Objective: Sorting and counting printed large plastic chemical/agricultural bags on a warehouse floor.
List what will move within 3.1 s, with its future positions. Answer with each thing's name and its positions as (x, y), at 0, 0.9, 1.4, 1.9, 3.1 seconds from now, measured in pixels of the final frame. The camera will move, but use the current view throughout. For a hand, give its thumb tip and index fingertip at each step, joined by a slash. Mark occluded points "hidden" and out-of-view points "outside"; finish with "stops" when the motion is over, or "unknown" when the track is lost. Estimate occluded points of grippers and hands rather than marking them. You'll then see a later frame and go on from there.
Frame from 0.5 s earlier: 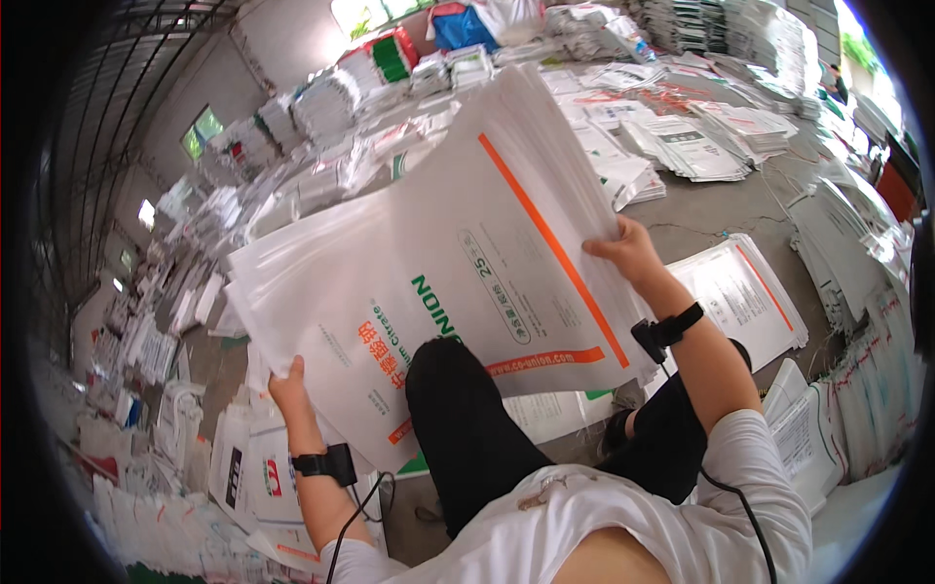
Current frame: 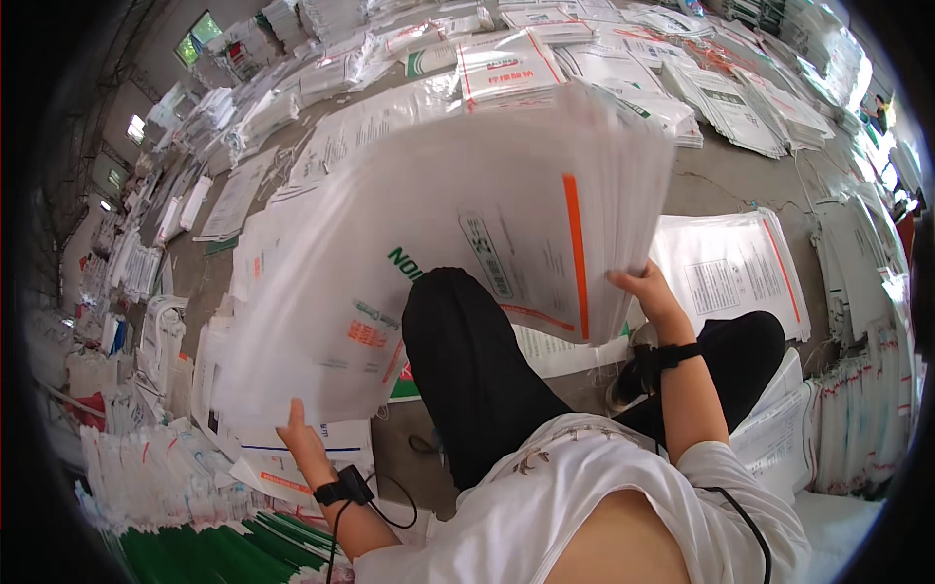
stack of white bags with orange and green print: (438, 234) (471, 259) (465, 269) (451, 269) (471, 270)
left hand: (293, 397)/(284, 389) (365, 380)/(347, 348) (362, 366)/(351, 354) (337, 339)/(329, 326) (330, 365)/(317, 355)
right hand: (612, 275)/(611, 257) (593, 274)/(598, 257) (562, 250)/(556, 241) (560, 232)/(551, 228) (572, 235)/(572, 222)

